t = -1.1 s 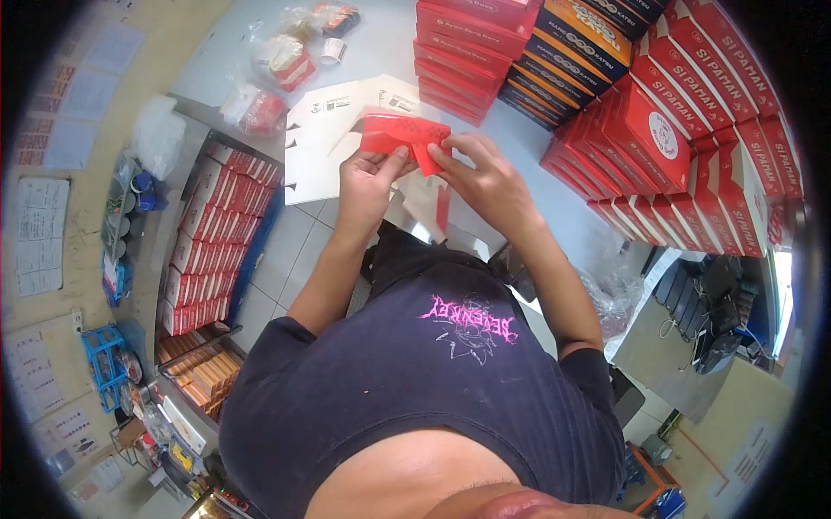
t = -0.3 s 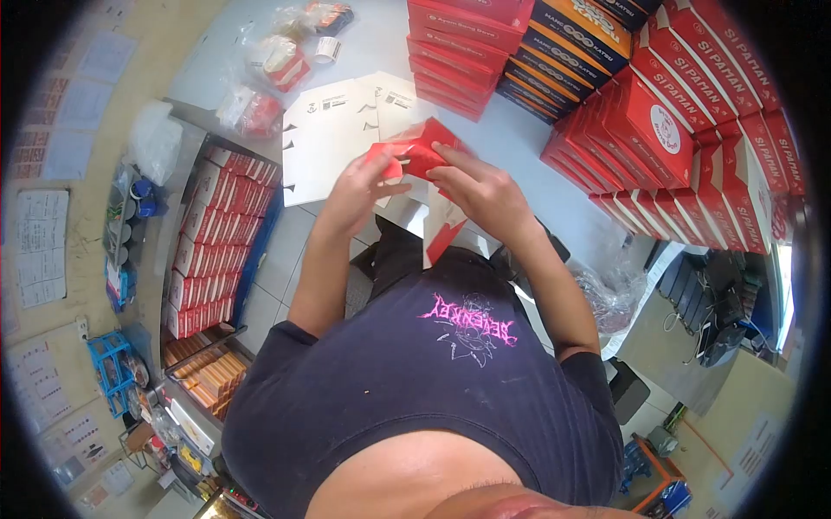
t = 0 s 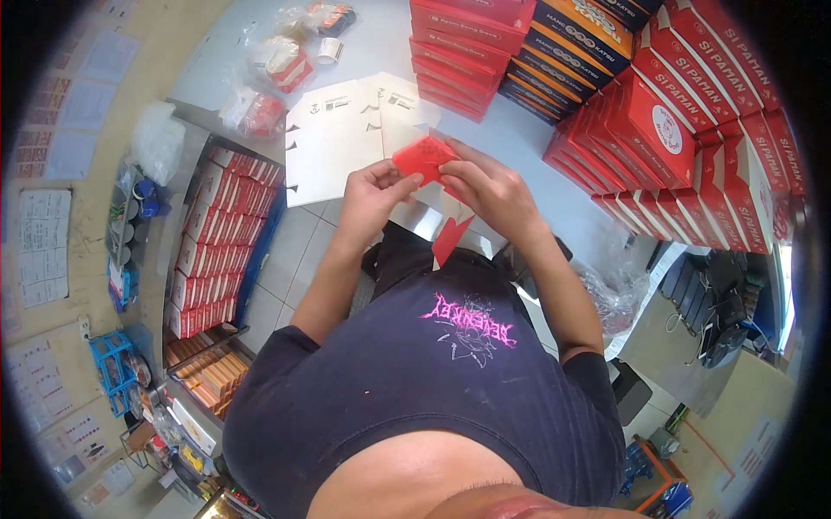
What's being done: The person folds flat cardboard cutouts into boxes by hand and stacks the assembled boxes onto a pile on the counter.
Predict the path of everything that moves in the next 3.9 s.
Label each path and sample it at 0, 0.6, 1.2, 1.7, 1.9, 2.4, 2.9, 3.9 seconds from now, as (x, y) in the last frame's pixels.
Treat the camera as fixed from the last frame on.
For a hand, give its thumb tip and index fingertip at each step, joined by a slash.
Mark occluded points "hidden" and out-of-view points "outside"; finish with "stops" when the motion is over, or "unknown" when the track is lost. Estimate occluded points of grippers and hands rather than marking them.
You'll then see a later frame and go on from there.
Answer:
red cardboard box with round white logo: (428, 175) (447, 177) (507, 197) (500, 195) (468, 180) (469, 162) (468, 235) (471, 241)
left hand: (416, 175)/(416, 165) (445, 179)/(449, 171) (441, 187)/(479, 88) (481, 224)/(481, 125) (450, 161)/(448, 114) (404, 129)/(447, 150) (437, 178)/(467, 192) (442, 209)/(442, 201)
right hand: (453, 185)/(450, 172) (462, 191)/(469, 135) (572, 116)/(563, 88) (558, 172)/(538, 160) (532, 198)/(519, 158) (498, 181)/(515, 146) (528, 204)/(506, 195) (527, 227)/(526, 224)

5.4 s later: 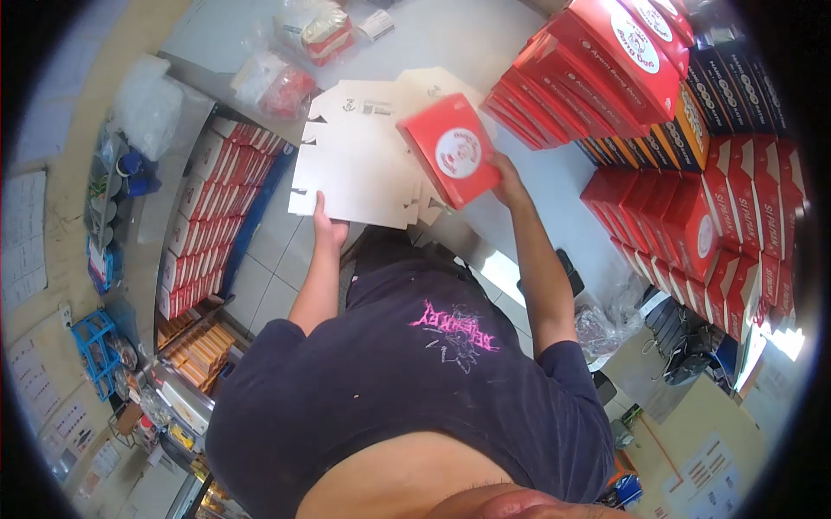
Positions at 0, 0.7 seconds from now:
red cardboard box with round white logo: (451, 149) (399, 208)
right hand: (484, 157)/(470, 145) (424, 201)/(422, 190)

